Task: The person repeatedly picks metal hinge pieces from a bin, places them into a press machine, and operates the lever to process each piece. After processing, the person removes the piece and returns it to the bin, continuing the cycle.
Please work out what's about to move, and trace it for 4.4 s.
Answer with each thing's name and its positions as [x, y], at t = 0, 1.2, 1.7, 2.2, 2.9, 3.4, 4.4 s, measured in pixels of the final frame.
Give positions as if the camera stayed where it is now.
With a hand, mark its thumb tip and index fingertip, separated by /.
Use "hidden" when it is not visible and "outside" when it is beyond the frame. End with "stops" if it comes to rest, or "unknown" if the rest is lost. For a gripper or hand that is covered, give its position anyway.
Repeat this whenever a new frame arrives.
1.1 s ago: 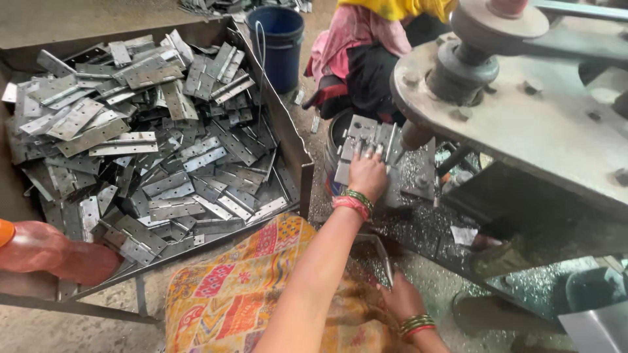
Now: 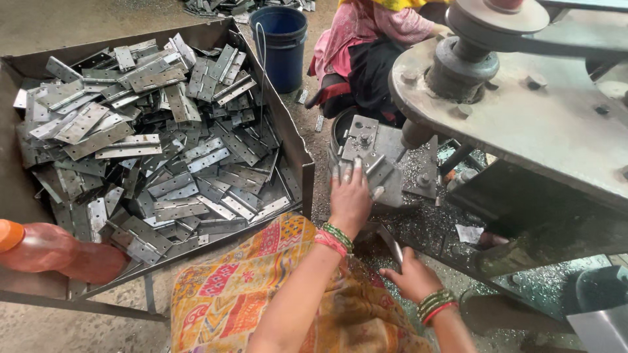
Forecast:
metal machine lever: [394, 249] [393, 243] [391, 241] [393, 242] [386, 269] [401, 247] [399, 248]
steel hinge: [369, 173] [377, 163] [378, 153] [381, 144] [384, 147] [355, 133] hidden
steel hinge: [286, 180] [286, 180] [286, 180] [286, 180] [286, 180] [284, 170] [278, 144]
left hand: [375, 190]/[361, 169] [386, 186]/[376, 175] [381, 178]/[379, 169] [381, 177]/[381, 170] [384, 175]/[383, 173] [374, 157]/[371, 142] [295, 172]/[283, 159]
right hand: [382, 271]/[406, 261] [387, 268]/[407, 265] [388, 265]/[405, 260] [389, 268]/[406, 264] [379, 283]/[394, 276] [387, 267]/[411, 263] [387, 264]/[411, 262]

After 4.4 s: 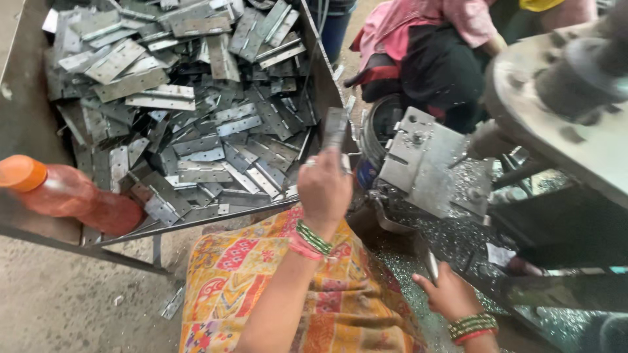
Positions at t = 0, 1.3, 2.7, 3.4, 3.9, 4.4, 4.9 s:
metal machine lever: [431, 263] [413, 274] [410, 270] [428, 273] [428, 261] [418, 264] [415, 266]
steel hinge: [335, 135] [431, 181] [436, 144] [430, 213] [415, 186] [426, 173] [427, 178]
left hand: [344, 167]/[335, 152] [431, 208]/[428, 192] [435, 168]/[433, 166] [442, 222]/[438, 216] [434, 211]/[409, 185] [430, 200]/[424, 185] [427, 203]/[423, 194]
right hand: [415, 277]/[440, 279] [405, 285]/[421, 284] [402, 283]/[421, 278] [443, 264]/[467, 255] [433, 269]/[452, 262] [402, 279]/[427, 267] [404, 278]/[425, 267]

